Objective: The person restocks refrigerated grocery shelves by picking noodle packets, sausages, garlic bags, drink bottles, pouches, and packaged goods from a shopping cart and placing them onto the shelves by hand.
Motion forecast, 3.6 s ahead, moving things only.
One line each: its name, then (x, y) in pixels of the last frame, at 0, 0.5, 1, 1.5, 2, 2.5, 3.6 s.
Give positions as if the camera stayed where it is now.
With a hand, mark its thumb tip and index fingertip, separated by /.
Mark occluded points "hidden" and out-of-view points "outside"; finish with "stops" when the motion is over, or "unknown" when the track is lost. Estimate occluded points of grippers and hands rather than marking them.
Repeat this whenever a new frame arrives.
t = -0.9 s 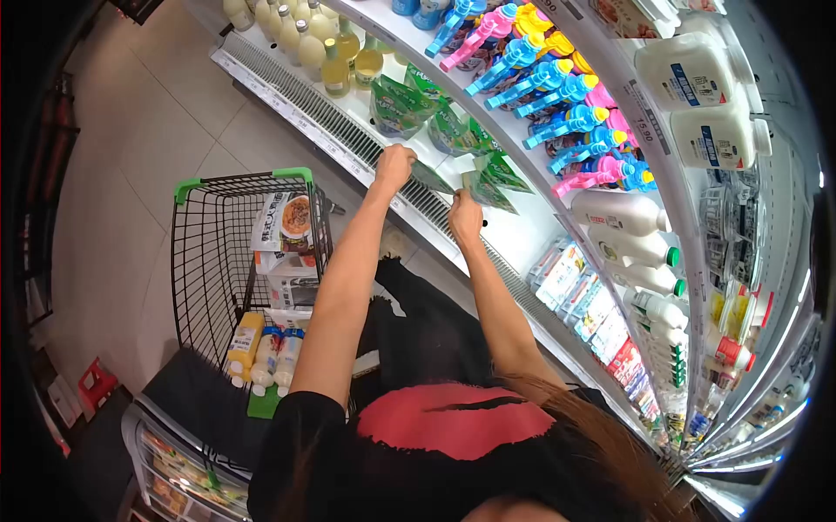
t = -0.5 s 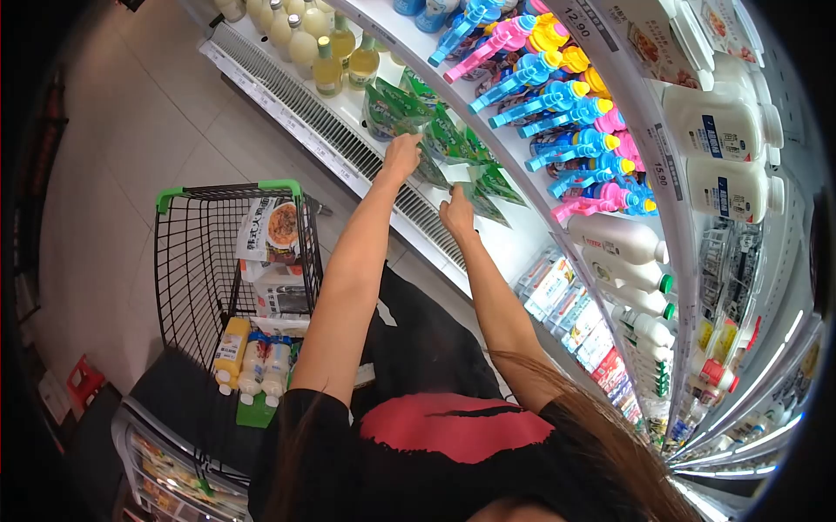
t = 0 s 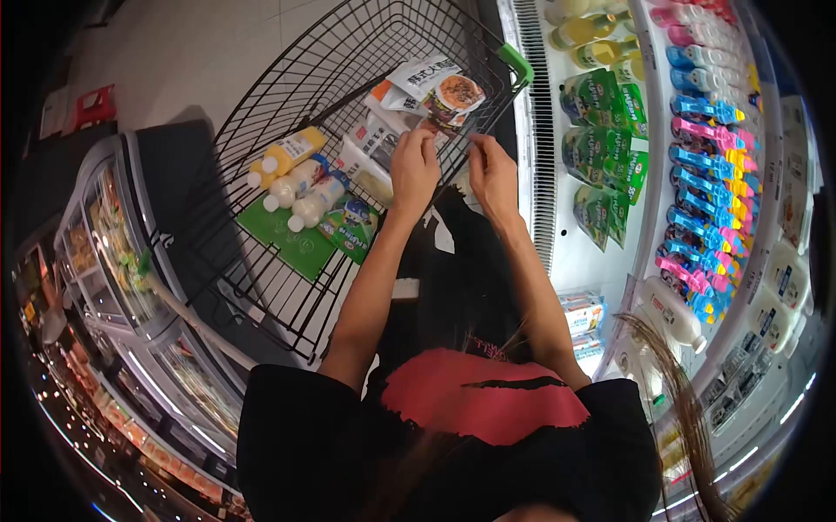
green plastic pouch: (350, 224) (331, 224) (309, 234) (418, 239) (641, 276) (629, 244) (617, 464)
left hand: (431, 142)/(430, 138) (358, 251)/(353, 248) (334, 247)/(331, 246) (392, 216)/(390, 210) (601, 218)/(602, 217) (602, 210)/(603, 213) (396, 267)/(381, 246)
right hand: (475, 150)/(473, 140) (333, 250)/(324, 246) (328, 237)/(324, 233) (444, 209)/(439, 201) (592, 256)/(596, 253) (588, 247)/(596, 241) (523, 519)/outside

